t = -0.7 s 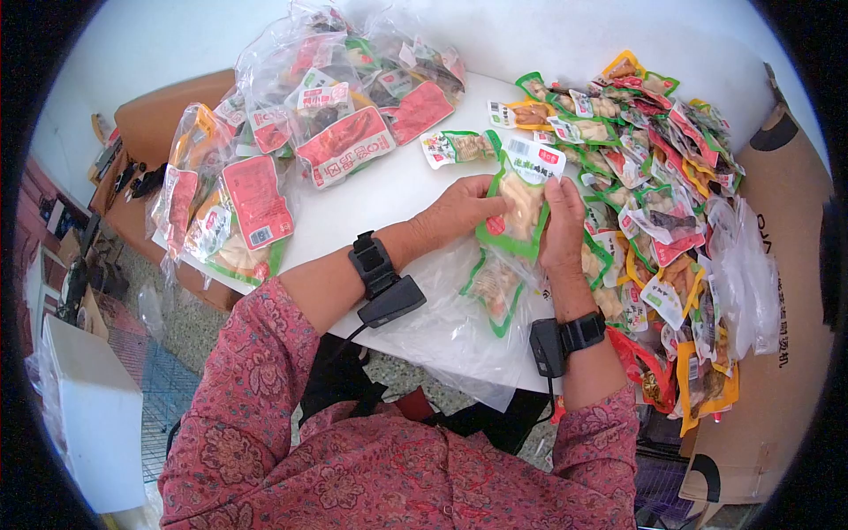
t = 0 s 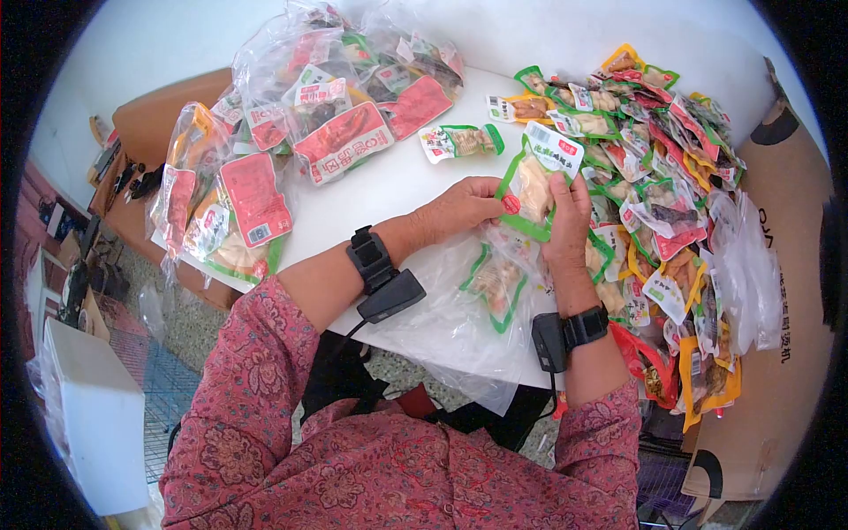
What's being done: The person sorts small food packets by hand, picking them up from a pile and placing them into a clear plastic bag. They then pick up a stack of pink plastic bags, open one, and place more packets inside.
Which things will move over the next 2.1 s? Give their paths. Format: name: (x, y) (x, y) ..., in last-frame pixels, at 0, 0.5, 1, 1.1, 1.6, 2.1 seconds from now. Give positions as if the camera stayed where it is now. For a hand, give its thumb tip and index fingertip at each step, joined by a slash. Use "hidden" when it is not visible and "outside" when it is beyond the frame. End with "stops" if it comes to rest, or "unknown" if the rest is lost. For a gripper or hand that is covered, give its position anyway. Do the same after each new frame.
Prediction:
green and white food packet: (537, 182) (537, 181) (530, 185) (532, 197) (533, 180) (542, 158)
left hand: (511, 209)/(520, 204) (514, 206)/(515, 210) (502, 174)/(516, 189) (506, 187)/(519, 203) (518, 203)/(514, 219) (506, 171)/(528, 192)
right hand: (559, 171)/(552, 167) (557, 173)/(551, 165) (561, 170)/(534, 154) (561, 173)/(534, 154) (573, 172)/(566, 165) (579, 181)/(574, 167)

